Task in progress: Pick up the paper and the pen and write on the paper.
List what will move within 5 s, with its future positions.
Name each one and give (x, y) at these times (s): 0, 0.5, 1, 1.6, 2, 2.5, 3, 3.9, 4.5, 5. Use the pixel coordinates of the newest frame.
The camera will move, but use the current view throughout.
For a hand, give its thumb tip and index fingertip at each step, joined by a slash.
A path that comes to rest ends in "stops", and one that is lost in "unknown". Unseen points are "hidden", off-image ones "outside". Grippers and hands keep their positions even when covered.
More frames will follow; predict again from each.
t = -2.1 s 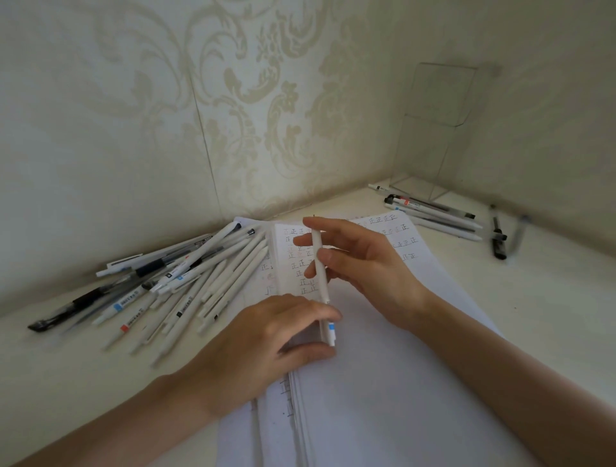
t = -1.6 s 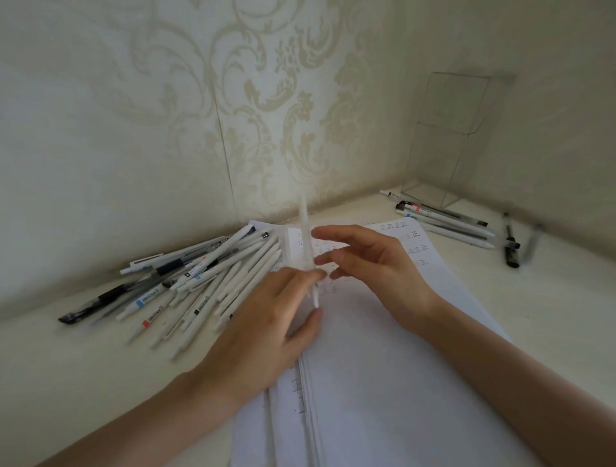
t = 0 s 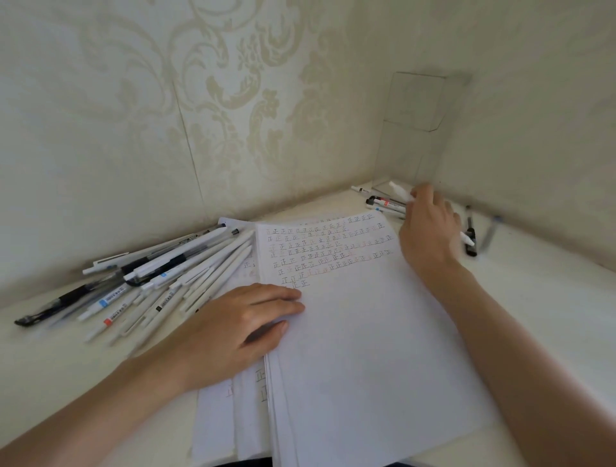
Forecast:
white click pen with blue label: (431, 213) (372, 228) (342, 232) (348, 237) (345, 236) (350, 234) (347, 233) (287, 277) (177, 236) hidden
left hand: (286, 321)/(304, 309) (286, 321)/(305, 307) (287, 322)/(306, 304) (291, 324)/(311, 304) (290, 325)/(310, 304) (291, 323)/(311, 304) (290, 325)/(310, 304) (298, 340)/(305, 291) (201, 270)/(200, 249) (292, 324)/(308, 303)
right hand: (414, 208)/(416, 200) (320, 226)/(352, 242) (312, 214)/(309, 241) (314, 256)/(331, 257) (316, 256)/(335, 254) (317, 255)/(333, 255) (317, 257)/(336, 256) (296, 253)/(284, 241) (313, 235)/(298, 219) (412, 224)/(395, 209)

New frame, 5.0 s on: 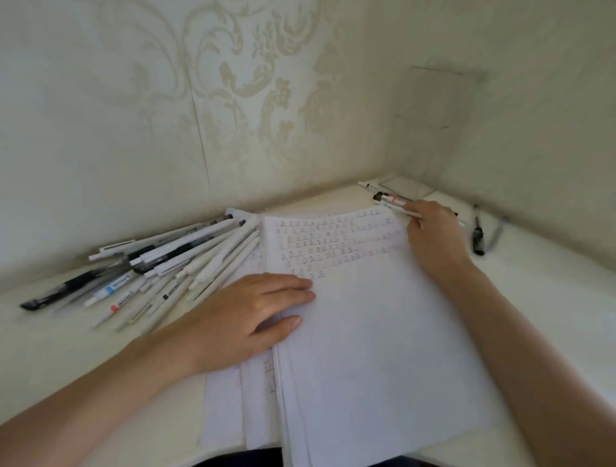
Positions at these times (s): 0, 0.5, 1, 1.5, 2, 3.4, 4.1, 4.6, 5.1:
clear pen with black end: hidden hidden (358, 255) (299, 254) (311, 248) (363, 237) (364, 237) (363, 238) (369, 239)
left hand: (301, 318)/(316, 296) (300, 317)/(317, 296) (274, 280)/(275, 284) (265, 265)/(259, 261) (276, 269)/(279, 265) (305, 308)/(310, 287) (304, 307)/(310, 289) (302, 308)/(309, 288) (272, 277)/(270, 240)
right hand: (420, 221)/(404, 207) (423, 211)/(423, 210) (343, 251)/(335, 240) (300, 250)/(304, 245) (297, 260)/(291, 254) (327, 253)/(342, 255) (329, 252)/(345, 253) (326, 256)/(342, 257) (309, 233)/(329, 248)

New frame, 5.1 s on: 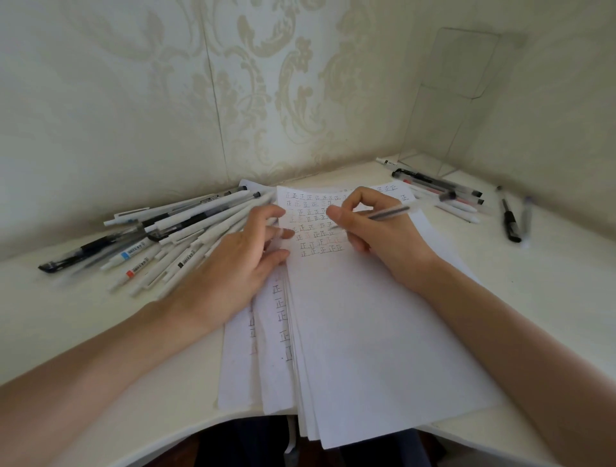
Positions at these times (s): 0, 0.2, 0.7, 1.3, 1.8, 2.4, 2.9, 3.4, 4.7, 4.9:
clear pen with black end: (393, 211) (371, 218) (348, 229) (345, 231) (168, 186) (187, 201) stops
white click pen with red label: (447, 207) (447, 207) (447, 207) (447, 207) (447, 207) (443, 205) (448, 192) (420, 191) (393, 200) (385, 200)
left hand: (287, 250)/(286, 211) (292, 254)/(285, 216) (298, 256)/(289, 237) (294, 247)/(292, 242) (153, 195)/(151, 192) (320, 314)/(339, 279) (322, 315)/(343, 280) (322, 312)/(340, 280) stops
right hand: (327, 205)/(347, 221) (330, 196)/(323, 227) (310, 219)/(323, 235) (321, 229)/(314, 237) (348, 200)/(348, 203) (439, 205)/(435, 196) (399, 179)/(422, 192) (349, 187)/(394, 201) (346, 225)/(363, 225) (345, 225)/(366, 225)

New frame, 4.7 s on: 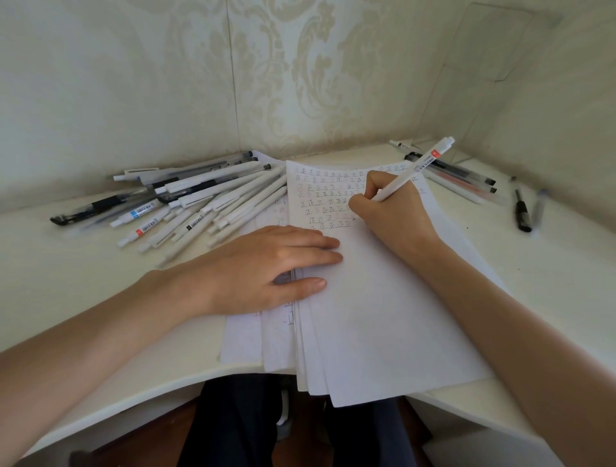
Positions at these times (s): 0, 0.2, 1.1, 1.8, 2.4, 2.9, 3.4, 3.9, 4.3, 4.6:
white click pen with red label: (406, 175) (398, 176) (405, 176) (329, 228) (564, 269) outside hidden hidden hidden hidden
clear pen with black grip: (520, 204) (520, 204) (520, 204) (520, 204) (520, 204) (520, 204) (520, 204) (516, 198) (488, 150) (408, 204)
left hand: (324, 281)/(344, 254) (323, 280)/(344, 253) (324, 280)/(344, 254) (326, 289)/(337, 240) (523, 377)/(507, 263) outside/(552, 370) (456, 275)/(426, 245) (335, 241)/(341, 235) (339, 237)/(341, 231) (341, 227)/(323, 211)
right hand: (355, 201)/(373, 203) (354, 202)/(376, 202) (355, 192)/(375, 202) (334, 190)/(324, 181) (564, 196)/(567, 178) outside (516, 256)/(508, 258) (522, 204)/(537, 206) (457, 167)/(458, 172) (375, 216)/(380, 203)

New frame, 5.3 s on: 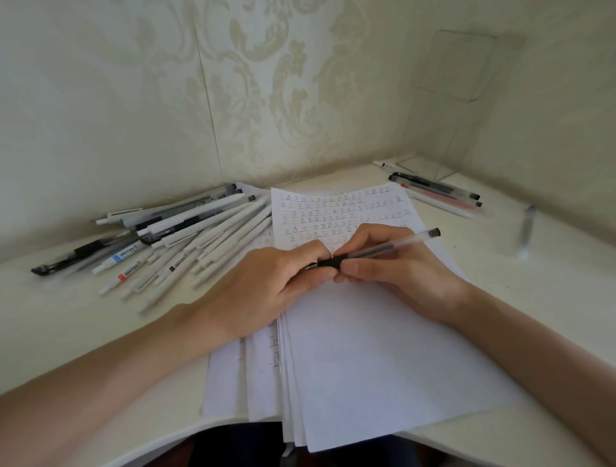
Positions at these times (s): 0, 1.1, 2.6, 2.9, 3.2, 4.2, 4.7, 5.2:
clear pen with black grip: (375, 250) (391, 210) (384, 218) (375, 224) (362, 236) (183, 207) stops
clear pen with blue end: (526, 231) (526, 231) (526, 231) (526, 231) (526, 231) (475, 196) (446, 177) (346, 239)
pen cap with black clip: (313, 266) hidden (294, 241) (304, 243) (296, 252) hidden hidden hidden
left hand: (338, 269)/(332, 270) (333, 285)/(344, 253) (308, 252)/(301, 236) (316, 252)/(305, 244) (312, 260)/(306, 253) (375, 281)/(379, 267) (364, 269)/(365, 256) (306, 239)/(302, 238)
right hand: (342, 269)/(342, 264) (346, 228)/(362, 233) (351, 196)/(344, 221) (337, 207)/(356, 230) (324, 220)/(350, 241) (510, 204)/(526, 200) (460, 182)/(461, 187) (342, 241)/(341, 237)

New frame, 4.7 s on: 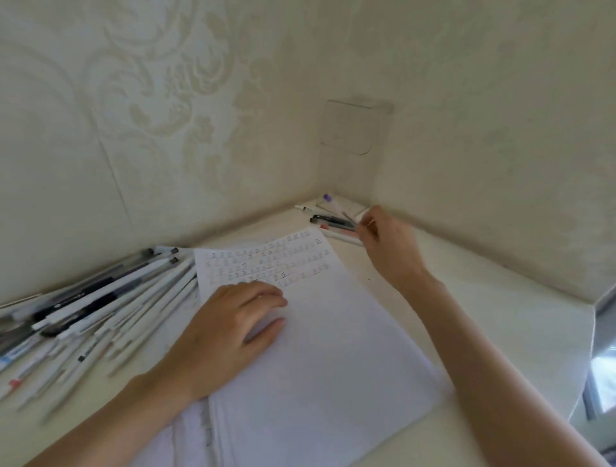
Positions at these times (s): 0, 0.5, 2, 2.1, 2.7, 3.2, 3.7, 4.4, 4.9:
clear pen with blue end: (351, 221) (264, 295) (303, 261) (300, 267) (300, 259) (304, 259) (303, 259) (305, 258) (289, 280)
left hand: (285, 321)/(288, 305) (228, 301)/(226, 297) (248, 315)/(231, 288) (258, 334)/(252, 304) (266, 347)/(269, 319) (267, 347)/(269, 320) (267, 348)/(269, 319) (265, 346)/(267, 314) (236, 311)/(223, 299)
right hand: (362, 223)/(365, 227) (265, 294)/(265, 290) (286, 252)/(268, 265) (274, 259)/(281, 278) (270, 272)/(289, 275) (281, 274)/(294, 273) (282, 274)/(297, 272) (281, 270)/(298, 271) (265, 258)/(285, 277)

